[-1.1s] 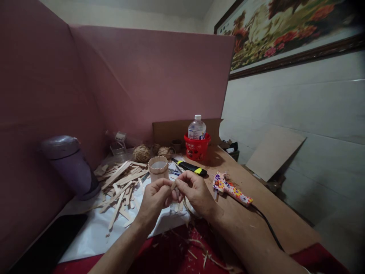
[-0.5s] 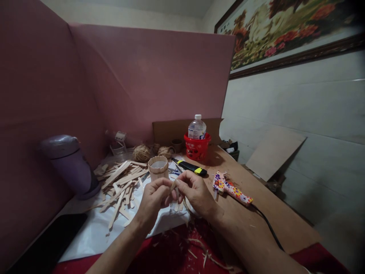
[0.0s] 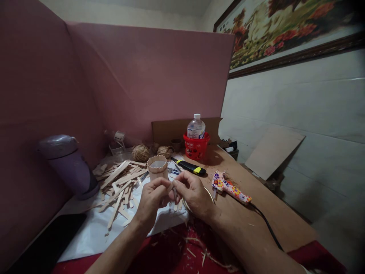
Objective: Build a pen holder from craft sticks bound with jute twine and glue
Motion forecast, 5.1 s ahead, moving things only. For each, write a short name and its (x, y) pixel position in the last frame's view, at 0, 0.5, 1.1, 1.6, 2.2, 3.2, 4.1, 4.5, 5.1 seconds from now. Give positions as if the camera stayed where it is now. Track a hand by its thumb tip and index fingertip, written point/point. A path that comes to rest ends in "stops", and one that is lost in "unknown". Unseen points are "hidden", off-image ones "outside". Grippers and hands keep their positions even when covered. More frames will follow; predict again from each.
left hand: (171, 190)/(173, 195) (174, 187)/(174, 191) (173, 187)/(173, 191) (169, 191)/(170, 193) (176, 184)/(174, 186) (170, 184)/(172, 189) (173, 192)/(177, 197) (175, 186)/(177, 191) (176, 189)/(175, 196)
right hand: (173, 181)/(176, 186) (173, 180)/(177, 185) (173, 180)/(177, 185) (171, 183)/(175, 188) (175, 176)/(178, 182) (178, 174)/(181, 180) (176, 181)/(179, 188) (176, 179)/(179, 187) (175, 183)/(177, 191)

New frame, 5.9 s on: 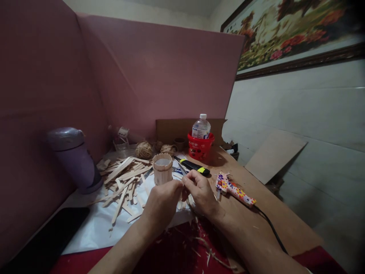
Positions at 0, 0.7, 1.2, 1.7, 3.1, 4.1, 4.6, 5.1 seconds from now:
wooden craft stick: hidden hidden (179, 182) (181, 179) (178, 182) (170, 178) (174, 178) (179, 180)
left hand: (180, 188)/(185, 193) (177, 190)/(181, 190) (172, 182)/(176, 181) (184, 181)/(184, 187) (184, 184)/(182, 187) (172, 178)/(176, 180) (177, 179)/(181, 183) (183, 177)/(179, 194)
right hand: (182, 177)/(185, 184) (182, 179)/(184, 186) (182, 176)/(185, 183) (186, 173)/(184, 176) (184, 180)/(182, 182) (186, 234)/(189, 236) (179, 176)/(181, 179) (179, 175)/(180, 185)

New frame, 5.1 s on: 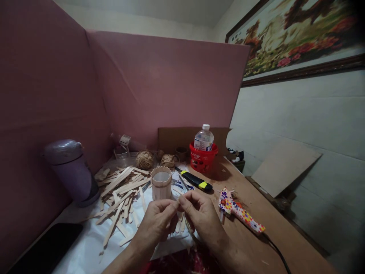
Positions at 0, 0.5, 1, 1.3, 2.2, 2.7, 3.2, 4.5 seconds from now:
left hand: (181, 199)/(177, 218) (179, 204)/(179, 218) (179, 204)/(179, 216) (178, 208)/(180, 219) (181, 200)/(185, 211) (179, 205)/(183, 216) (181, 204)/(182, 220) (181, 200)/(178, 221)
right hand: (178, 196)/(179, 206) (177, 198)/(179, 206) (178, 199)/(180, 207) (178, 198)/(181, 207) (189, 191)/(185, 189) (181, 203)/(176, 207) (182, 205)/(179, 208) (181, 194)/(182, 207)

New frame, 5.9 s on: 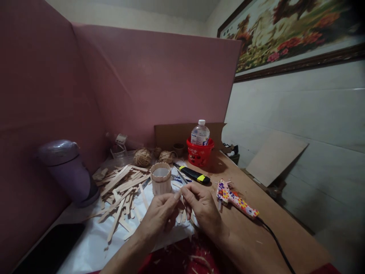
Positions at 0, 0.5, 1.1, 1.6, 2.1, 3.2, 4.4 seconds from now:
left hand: (181, 191)/(182, 210) (182, 194)/(182, 210) (181, 193)/(181, 211) (179, 194)/(178, 214) (182, 199)/(187, 209) (182, 195)/(183, 210) (188, 198)/(189, 210)

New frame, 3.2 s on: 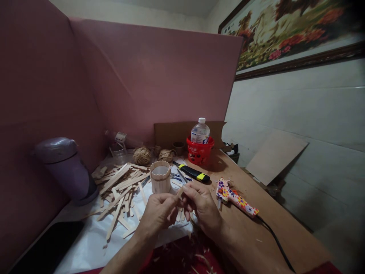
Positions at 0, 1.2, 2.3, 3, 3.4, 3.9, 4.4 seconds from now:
right hand: (183, 187)/(183, 199) (186, 181)/(186, 194) (183, 182)/(182, 196) (179, 188)/(180, 196) (179, 187)/(184, 196) (179, 191)/(183, 193) (180, 195)/(185, 196)

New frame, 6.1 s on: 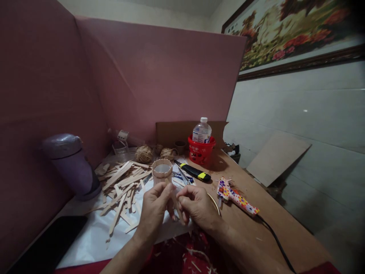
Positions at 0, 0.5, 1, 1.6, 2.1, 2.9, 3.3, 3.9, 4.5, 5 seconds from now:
wooden craft stick: (177, 207) (181, 209) (185, 212) (183, 209) (182, 201) (178, 198) stops
left hand: (175, 184)/(176, 193) (175, 184)/(177, 194) (176, 186)/(178, 195) (174, 184)/(175, 194) (179, 187)/(180, 200) (176, 185)/(173, 198) (176, 184)/(174, 194) (174, 183)/(172, 194) (175, 184)/(175, 196) (177, 184)/(174, 196)
right hand: (177, 197)/(178, 199) (174, 194)/(181, 204) (182, 203)/(184, 203) (179, 193)/(177, 201) (186, 206)/(185, 201) (180, 201)/(181, 198) (178, 199)/(181, 198) (176, 200)/(178, 197) (177, 201)/(181, 199) (178, 201)/(181, 200)

